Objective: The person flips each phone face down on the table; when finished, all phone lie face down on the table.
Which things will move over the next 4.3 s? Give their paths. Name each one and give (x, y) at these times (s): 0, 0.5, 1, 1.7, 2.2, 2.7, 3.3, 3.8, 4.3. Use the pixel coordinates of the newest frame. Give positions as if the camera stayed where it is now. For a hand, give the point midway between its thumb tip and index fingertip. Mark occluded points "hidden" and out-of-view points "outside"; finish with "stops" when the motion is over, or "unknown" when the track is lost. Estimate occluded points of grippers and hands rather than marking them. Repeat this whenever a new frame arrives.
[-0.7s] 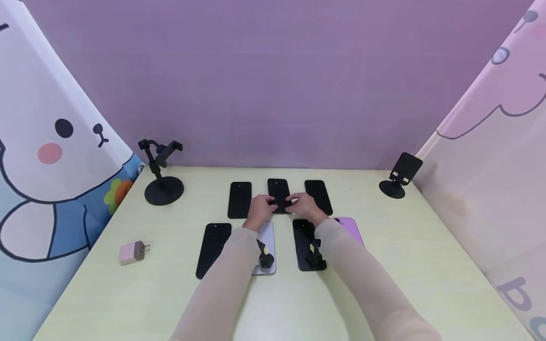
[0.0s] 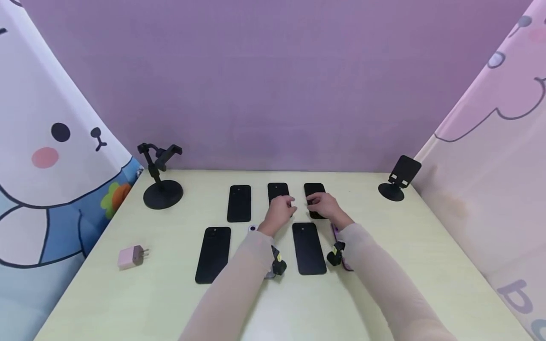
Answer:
left hand: (294, 204) (313, 208) (312, 210) (312, 209) (315, 208) (321, 200) (321, 196) (317, 197) (313, 204)
right hand: (306, 203) (323, 207) (322, 208) (324, 204) (324, 198) (325, 194) (322, 197) (320, 203) (321, 207)

